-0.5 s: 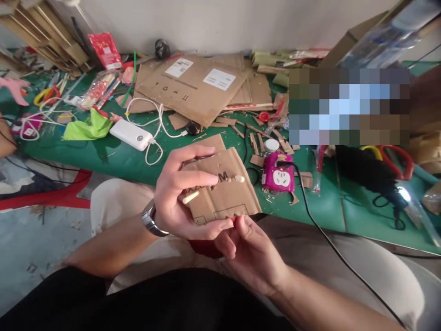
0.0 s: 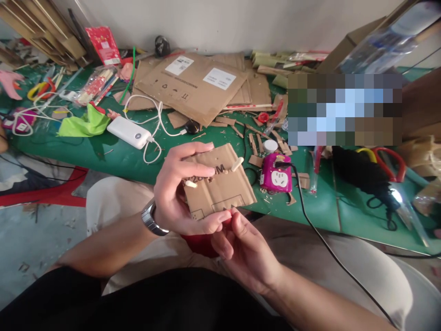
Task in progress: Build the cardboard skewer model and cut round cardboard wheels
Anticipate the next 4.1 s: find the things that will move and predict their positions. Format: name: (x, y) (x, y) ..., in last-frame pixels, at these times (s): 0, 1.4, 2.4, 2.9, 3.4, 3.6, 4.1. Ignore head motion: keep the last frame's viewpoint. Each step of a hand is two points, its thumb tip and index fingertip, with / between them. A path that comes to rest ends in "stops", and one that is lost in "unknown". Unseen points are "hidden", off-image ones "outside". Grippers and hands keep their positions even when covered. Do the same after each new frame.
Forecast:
cardboard model with skewers: (217, 182) (216, 178) (212, 170) (212, 169) (195, 153) (190, 149) (167, 135)
red-handled craft knife: (231, 216) (229, 217) (231, 215) (231, 214) (239, 228) (313, 205) (236, 163)
left hand: (232, 227)/(213, 175) (228, 213)/(210, 171) (224, 197)/(201, 153) (217, 193)/(200, 154) unknown
right hand: (234, 211)/(224, 220) (235, 217)/(225, 210) (237, 223)/(228, 212) (236, 231)/(232, 211) (260, 246)/(251, 224) (334, 222)/(322, 205) (239, 179)/(228, 161)

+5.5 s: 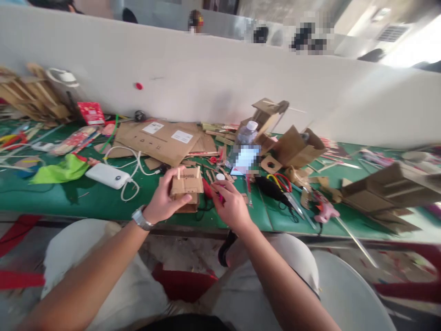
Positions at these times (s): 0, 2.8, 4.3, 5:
bare wooden chopstick: hidden (167, 218) (203, 220) (261, 199)
chopstick in red and clear wrapper: hidden (175, 219) (194, 242) (201, 239)
left hand: (189, 196)/(182, 169) (135, 205)/(159, 209) (205, 227)/(200, 244) (207, 234)/(206, 248)
right hand: (213, 190)/(207, 185) (187, 231)/(183, 240) (205, 208)/(198, 210) (297, 171)/(284, 178)

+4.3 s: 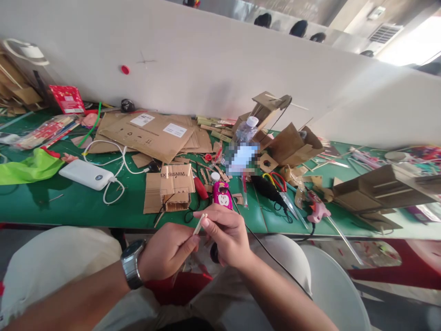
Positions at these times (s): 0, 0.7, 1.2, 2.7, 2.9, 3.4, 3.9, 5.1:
cardboard model with skewers: (174, 187) (174, 187) (174, 187) (183, 195) stops
bare wooden chopstick: (197, 229) (264, 207) (227, 216) (196, 149) (190, 149) (174, 166) (182, 166) (189, 163)
chopstick in red and clear wrapper: (187, 253) (196, 251) (205, 193) (205, 149) stops
left hand: (199, 237)/(194, 255) (201, 246)/(200, 259) (174, 223)/(179, 208) (168, 199)/(181, 184) (168, 198)/(182, 184) (174, 200)/(182, 184) (172, 198)/(183, 183) (172, 196)/(182, 183)
right hand: (200, 218)/(192, 219) (308, 178)/(291, 185) (202, 212)/(217, 225) (193, 137)/(185, 148) (182, 138)/(177, 149) (160, 162)/(170, 167) (167, 162)/(185, 170) (174, 163)/(193, 179)

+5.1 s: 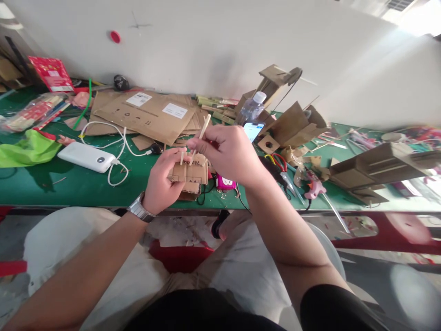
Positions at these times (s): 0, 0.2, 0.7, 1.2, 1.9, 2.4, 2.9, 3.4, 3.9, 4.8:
cardboard model with skewers: (189, 173) (189, 172) (191, 173) (167, 162) (150, 150) (175, 157) (169, 160) stops
bare wooden chopstick: (200, 138) (200, 138) (213, 135) (335, 125) (193, 200) (199, 211) (213, 210) (212, 218) (210, 227) (213, 201)
black string: (203, 195) (203, 195) (203, 195) (203, 195) (203, 195) (203, 195) (203, 195) (203, 195) (205, 194) (191, 225)
left hand: (180, 174)/(191, 161) (180, 174)/(191, 161) (180, 172)/(192, 162) (162, 156)/(165, 144) (135, 138)/(131, 130) (173, 158)/(167, 136) (158, 183)/(150, 159) (185, 213)/(186, 205) (190, 208)/(193, 196) (201, 218)/(202, 223)
right hand: (185, 138)/(204, 155) (189, 144)/(191, 153) (204, 139)/(190, 147) (361, 85)/(314, 134) (188, 207)/(188, 199) (199, 219)/(196, 206) (211, 215)/(217, 218) (212, 226)/(213, 219) (210, 242)/(204, 224) (207, 203)/(197, 199)

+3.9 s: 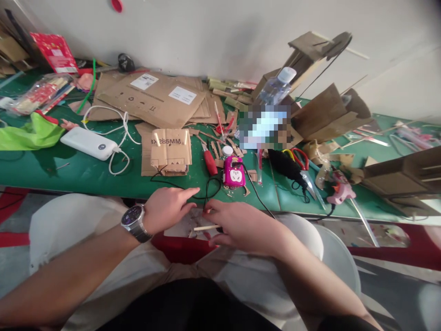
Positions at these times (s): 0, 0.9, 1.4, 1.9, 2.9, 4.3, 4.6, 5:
bare wooden chopstick: (212, 226) (217, 199) (231, 181) (247, 182) (210, 228) (213, 193) (196, 196) (197, 195)
black string: (208, 191) (189, 227) (201, 217) (206, 201) (185, 199) (188, 205) (192, 197) (193, 201)
left hand: (192, 204)/(197, 191) (201, 218)/(202, 224) (193, 241)/(190, 248) (174, 230)/(213, 234) (178, 179)/(177, 187) (196, 191)/(194, 198) (195, 193)/(196, 196) (195, 195)/(194, 200)
right hand: (210, 243)/(205, 223) (210, 201)/(199, 195) (219, 179)/(211, 181) (232, 178)/(213, 172) (195, 222)/(180, 222) (211, 196)/(203, 206) (201, 194)/(201, 200) (202, 194)/(196, 185)

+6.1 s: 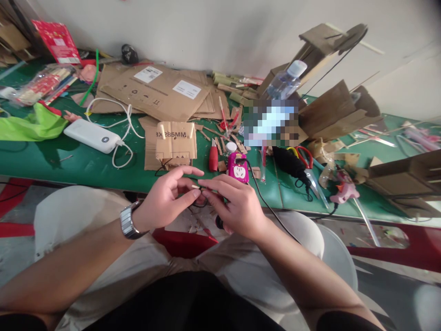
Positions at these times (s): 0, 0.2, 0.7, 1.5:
left hand: (202, 191)/(202, 177) (200, 189)/(201, 176) (199, 190)/(200, 187) (202, 192)/(197, 191)

